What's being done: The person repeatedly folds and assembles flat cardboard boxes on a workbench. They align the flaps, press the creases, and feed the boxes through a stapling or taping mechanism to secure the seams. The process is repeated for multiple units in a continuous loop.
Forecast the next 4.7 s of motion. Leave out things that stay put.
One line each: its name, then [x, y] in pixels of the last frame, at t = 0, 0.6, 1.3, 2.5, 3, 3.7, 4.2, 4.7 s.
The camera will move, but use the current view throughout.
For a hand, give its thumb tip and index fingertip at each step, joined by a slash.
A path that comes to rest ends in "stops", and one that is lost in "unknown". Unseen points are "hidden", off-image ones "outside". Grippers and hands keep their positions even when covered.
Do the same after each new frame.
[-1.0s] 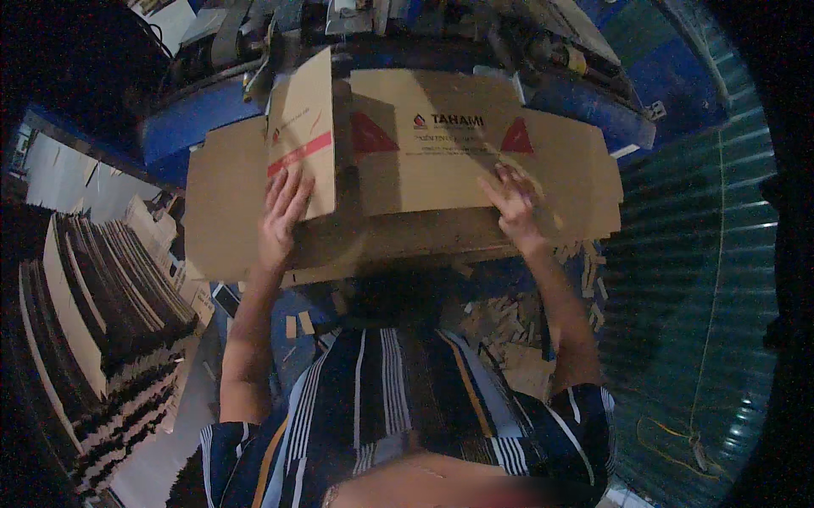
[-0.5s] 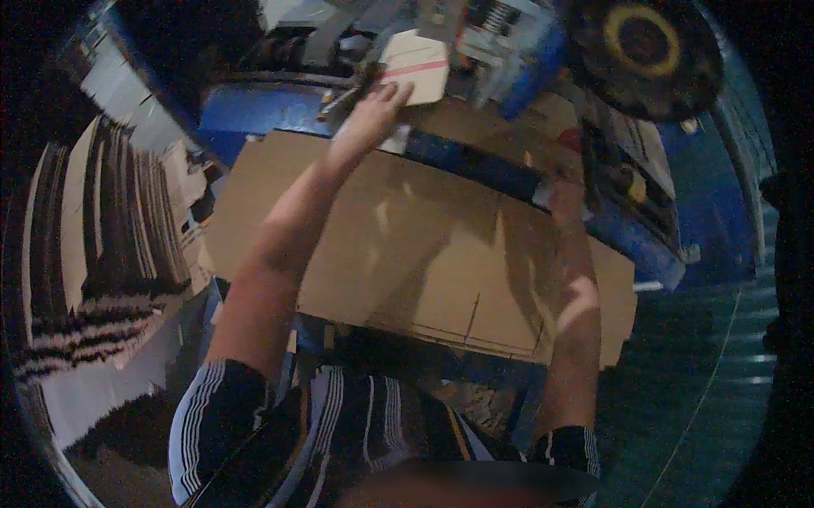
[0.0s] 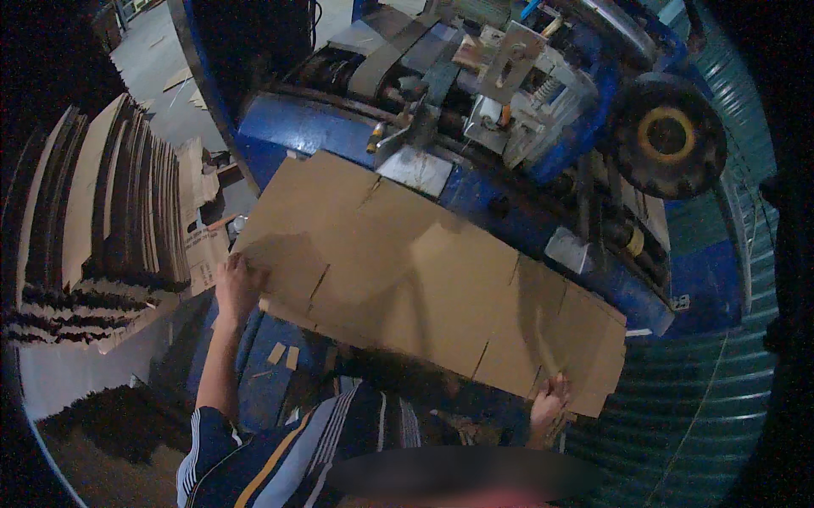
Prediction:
printed brown cardboard box blank: [426, 279] [415, 303] [455, 323] [505, 263] [484, 265] [510, 246] [508, 182] hidden
printed brown cardboard box blank: hidden [451, 341] [451, 341] [451, 341] [451, 341] [451, 341] [451, 341] [359, 304]
left hand: [261, 275]/[253, 256] [270, 268]/[245, 257] [329, 313]/[358, 293] [357, 264]/[377, 244] [364, 269]/[380, 247] [374, 241]/[393, 219] [411, 146]/[424, 126] [234, 294]/[223, 278]
right hand: [546, 381]/[563, 372] [567, 412]/[568, 409] [508, 397]/[506, 371] [544, 351]/[543, 334] [549, 356]/[549, 339] [544, 338]/[542, 312] [564, 245]/[555, 227] [525, 328]/[523, 315]

